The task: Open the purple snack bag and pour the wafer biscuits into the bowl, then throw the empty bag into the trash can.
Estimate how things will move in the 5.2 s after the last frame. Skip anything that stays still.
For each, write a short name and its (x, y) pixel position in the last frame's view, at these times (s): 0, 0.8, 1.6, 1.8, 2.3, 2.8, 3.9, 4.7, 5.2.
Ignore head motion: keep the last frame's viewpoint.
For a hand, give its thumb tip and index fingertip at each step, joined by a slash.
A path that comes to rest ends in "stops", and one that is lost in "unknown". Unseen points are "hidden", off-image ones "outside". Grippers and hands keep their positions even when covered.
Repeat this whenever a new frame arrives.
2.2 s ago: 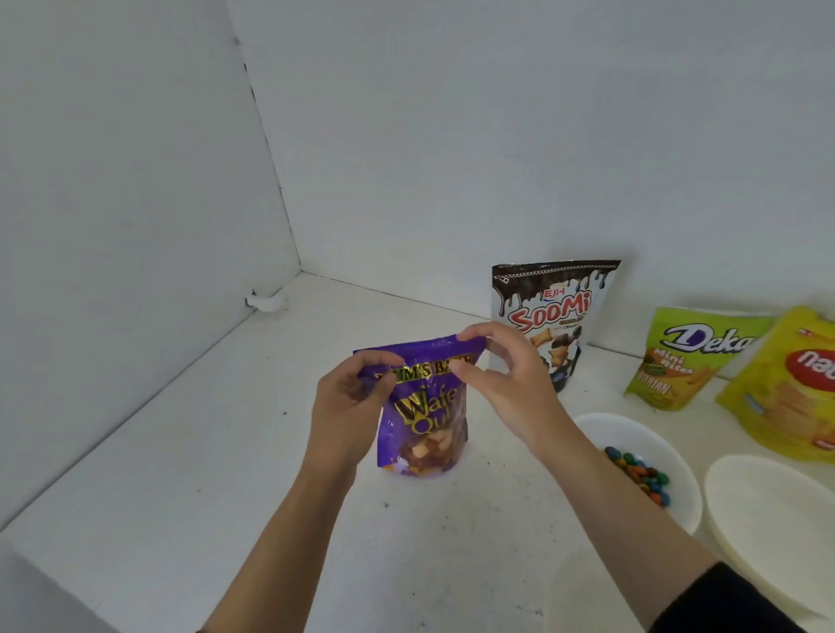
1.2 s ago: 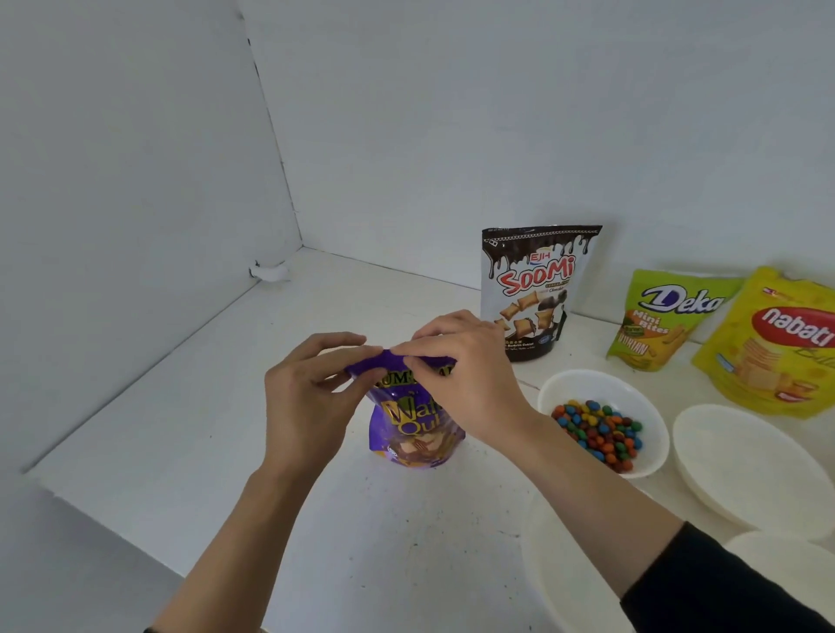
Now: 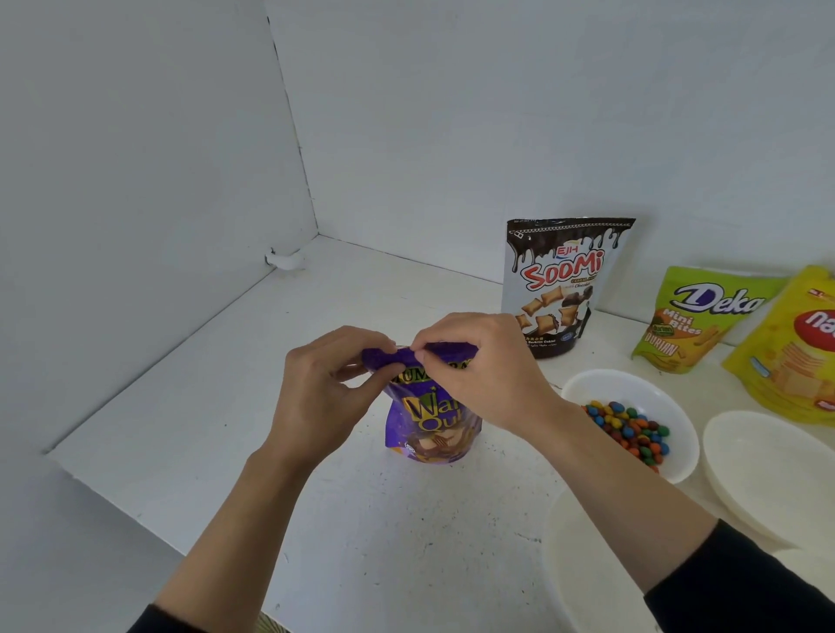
purple wafer bag: (431, 409) (426, 412) (474, 420) (483, 423) (482, 402) (482, 415) (466, 422) (522, 350) (554, 357)
left hand: (392, 368)/(387, 348) (393, 367)/(392, 355) (458, 376)/(472, 383) (482, 389)/(494, 378) (462, 367)/(468, 363) (470, 366)/(470, 364) (431, 364)/(450, 364) (489, 400)/(476, 363) (496, 411)/(491, 361)
right hand: (424, 350)/(413, 344) (408, 365)/(399, 355) (482, 361)/(474, 364) (497, 363)/(487, 362) (531, 358)/(529, 363) (521, 384)/(533, 375) (501, 385)/(522, 383) (577, 261)/(577, 279) (688, 273)/(695, 267)

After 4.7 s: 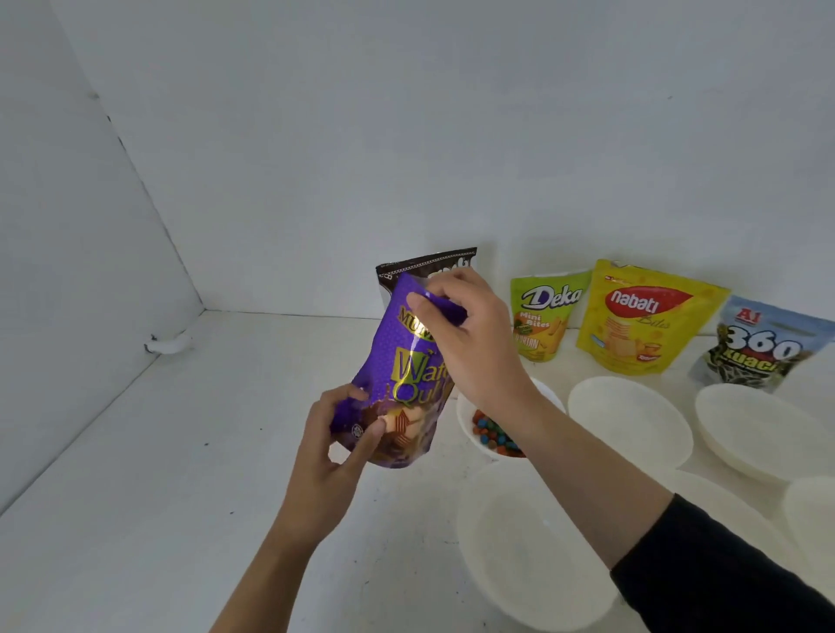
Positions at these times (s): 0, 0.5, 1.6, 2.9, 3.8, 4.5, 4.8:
purple wafer bag: (404, 375) (435, 379) (462, 518) (482, 493) (486, 502) (517, 445) (519, 484)
left hand: (380, 426)/(362, 397) (377, 431)/(365, 391) (384, 507)/(367, 471) (435, 468)/(418, 441) (442, 451)/(430, 420) (497, 400)/(498, 361) (520, 433)/(521, 399)
right hand: (414, 295)/(419, 308) (473, 291)/(479, 286) (538, 480)/(550, 473) (540, 490)/(559, 472) (537, 502)/(565, 485) (571, 456)/(583, 443) (557, 496)/(577, 482)

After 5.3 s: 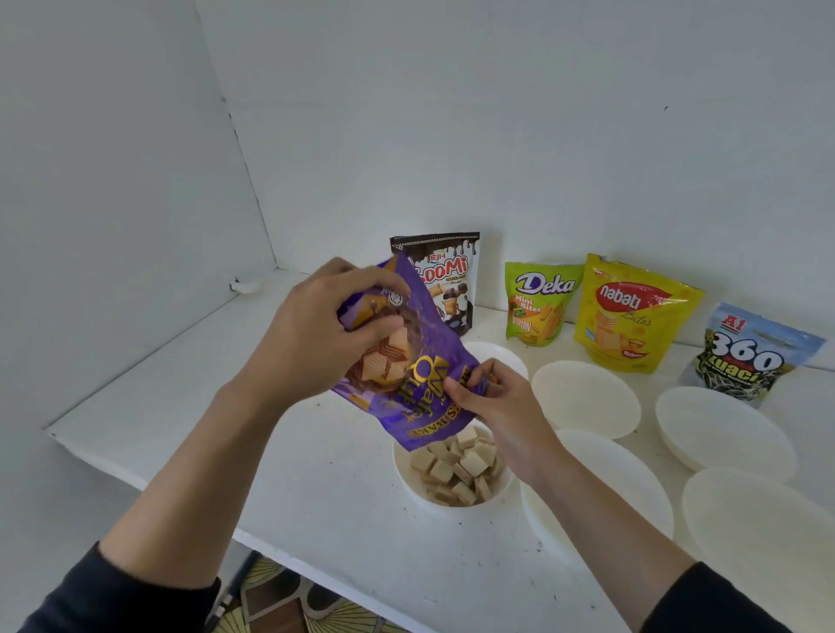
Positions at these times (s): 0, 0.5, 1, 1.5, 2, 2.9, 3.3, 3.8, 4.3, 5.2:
purple wafer bag: (407, 358) (407, 368) (417, 377) (413, 366) (414, 350) (447, 344) (444, 353) (441, 364) (224, 476) outside
left hand: (400, 316)/(407, 289) (400, 334)/(413, 300) (418, 345)/(431, 302) (414, 327)/(428, 287) (406, 317)/(427, 274) (421, 371)/(424, 341) (417, 378)/(413, 360) (392, 370)/(388, 382) (147, 492)/(150, 444) outside
right hand: (445, 383)/(471, 387) (443, 398)/(471, 398) (468, 385)/(484, 404) (463, 385)/(482, 403) (468, 364)/(488, 392) (478, 342)/(493, 344) (462, 395)/(477, 368) (474, 366)/(499, 371) (312, 431)/(321, 419) outside

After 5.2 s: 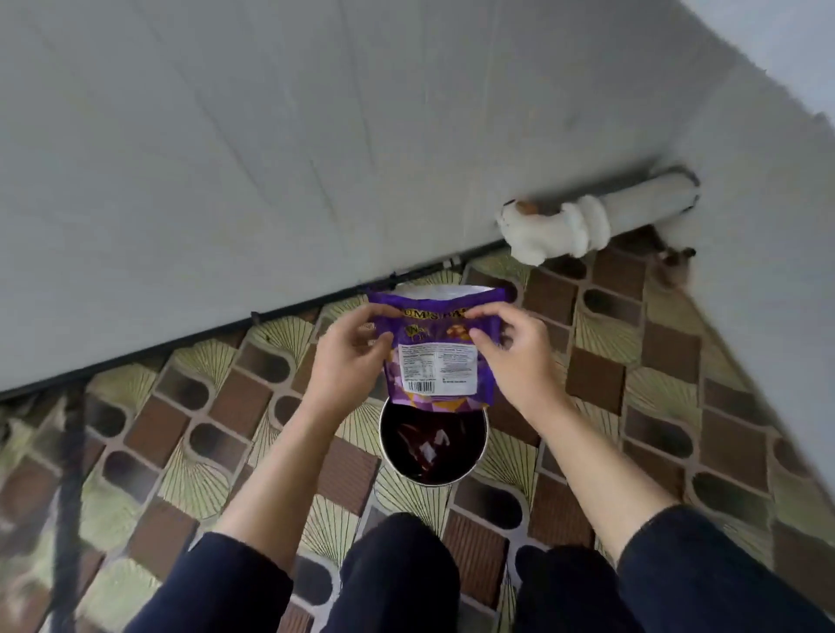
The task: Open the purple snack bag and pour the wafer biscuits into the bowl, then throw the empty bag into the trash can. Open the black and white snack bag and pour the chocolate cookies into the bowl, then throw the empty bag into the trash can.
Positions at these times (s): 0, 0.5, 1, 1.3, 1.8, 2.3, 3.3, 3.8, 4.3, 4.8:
purple wafer bag: (437, 350) (442, 423) (442, 423) hidden hidden hidden hidden hidden hidden hidden
left hand: (382, 337)/(398, 318) (398, 342)/(407, 328) unknown
right hand: (477, 332)/(468, 318) (469, 357)/(468, 330) unknown

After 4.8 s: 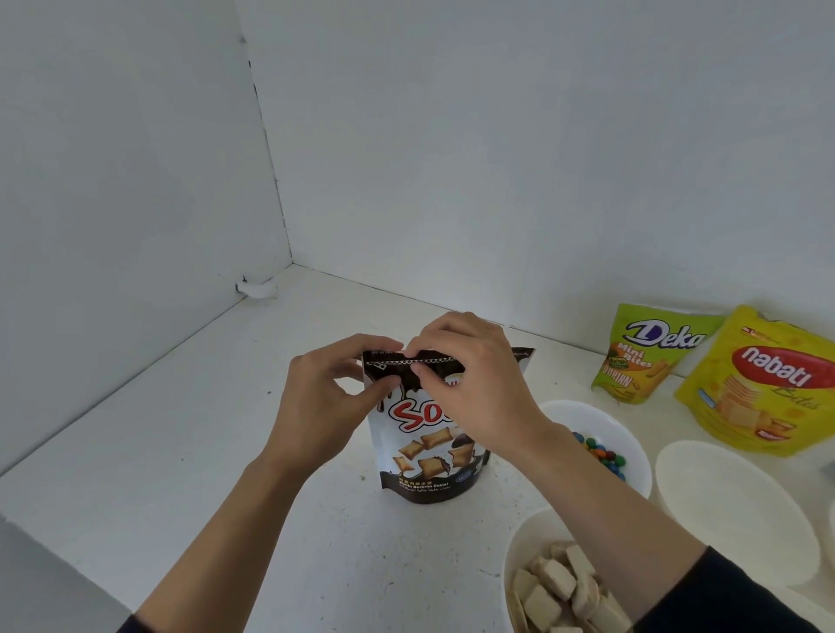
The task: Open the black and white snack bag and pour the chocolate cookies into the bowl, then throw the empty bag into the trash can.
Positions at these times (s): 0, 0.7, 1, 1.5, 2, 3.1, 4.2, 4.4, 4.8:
black and white SooMi cookie bag: (431, 426) (444, 443) (447, 451) (455, 461) (460, 469) (438, 449) (559, 389) (649, 386) (734, 414)
left hand: (392, 376)/(399, 346) (429, 364)/(448, 364) (448, 363)/(464, 367) (461, 384)/(464, 382) (460, 392)/(458, 402) (439, 376)/(437, 389) (527, 445)/(505, 398) (583, 436)/(544, 417) (637, 407)/(628, 388)
right hand: (414, 364)/(406, 349) (459, 362)/(461, 360) (462, 368)/(460, 365) (467, 370)/(456, 369) (469, 382)/(457, 384) (475, 429)/(471, 402) (652, 307)/(635, 328) (795, 312)/(775, 333) outside

